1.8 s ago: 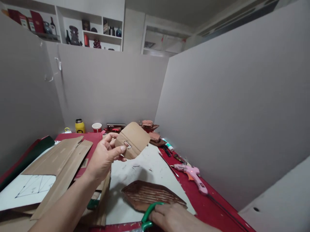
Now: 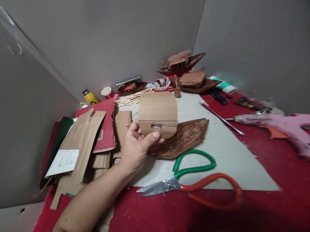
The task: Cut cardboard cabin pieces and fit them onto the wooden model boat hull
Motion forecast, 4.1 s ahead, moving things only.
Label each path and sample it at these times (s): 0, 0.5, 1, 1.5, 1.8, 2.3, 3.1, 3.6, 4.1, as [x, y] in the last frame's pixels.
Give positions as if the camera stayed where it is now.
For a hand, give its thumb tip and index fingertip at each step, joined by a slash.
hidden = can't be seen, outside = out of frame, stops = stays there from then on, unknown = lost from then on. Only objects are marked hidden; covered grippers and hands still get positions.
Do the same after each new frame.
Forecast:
curved cardboard cabin piece with window holes: [158, 115] [150, 109] [137, 103] [119, 95] [129, 96] [131, 106] [150, 117] [144, 115] [150, 117]
scissors with green and orange handles: [182, 183] [178, 187] [182, 209] hidden hidden hidden [262, 175] [253, 168] [244, 168]
left hand: [161, 132]/[149, 122] [156, 128]/[144, 116] [143, 129]/[131, 115] [126, 126]/[114, 115] [131, 140]/[120, 123] [127, 149]/[116, 133] [143, 159]/[119, 152] [141, 151]/[127, 138] [149, 156]/[133, 141]

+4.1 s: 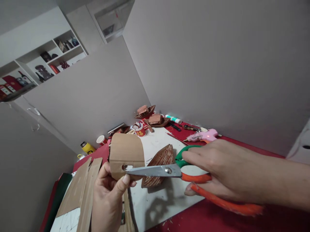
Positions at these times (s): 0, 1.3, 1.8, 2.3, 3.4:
curved cardboard cabin piece with window holes: [127, 155] [127, 148] [141, 153] [143, 152] [154, 173]
scissors with green and orange handles: [178, 171] [175, 210] stops
left hand: [129, 174]/[122, 170] [128, 161]/[125, 154] [142, 162]/[141, 158] [145, 164]/[139, 159] [152, 171]/[151, 159]
right hand: [189, 183]/[204, 176] [192, 211]/[187, 211] unknown

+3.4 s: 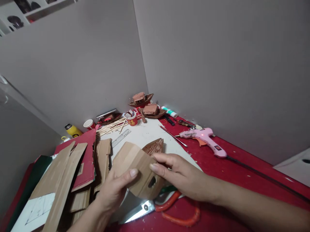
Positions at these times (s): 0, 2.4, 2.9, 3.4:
curved cardboard cabin piece with window holes: [138, 171] [104, 224] [128, 152] [137, 148]
scissors with green and orange handles: [155, 206] [185, 173] [185, 127] [185, 135]
left hand: [136, 169]/[138, 154] [94, 206]/[111, 187] [95, 154]/[96, 145] [142, 175]/[144, 168]
right hand: [148, 166]/[154, 176] [152, 206]/[155, 185] [151, 149]/[156, 145] [151, 150]/[155, 147]

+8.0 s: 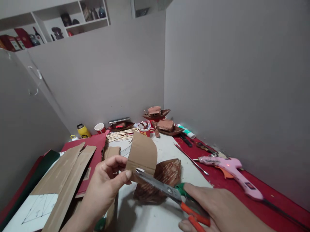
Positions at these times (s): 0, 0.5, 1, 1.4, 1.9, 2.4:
curved cardboard cabin piece with window holes: [142, 158] [145, 159] [144, 165] [142, 156] [127, 145] [131, 149]
scissors with green and orange handles: [179, 197] [180, 197] [182, 199] [181, 195] [181, 191] [177, 185]
left hand: [135, 170]/[132, 167] [137, 171]/[133, 167] [135, 169]/[131, 169] [135, 166]/[132, 169] [127, 159]/[119, 160] [135, 165]/[128, 164]
right hand: [183, 218]/[196, 219] [178, 214]/[196, 215] [180, 218]/[200, 218] [183, 217]/[197, 215] [182, 211]/[197, 210] [180, 202]/[192, 198]

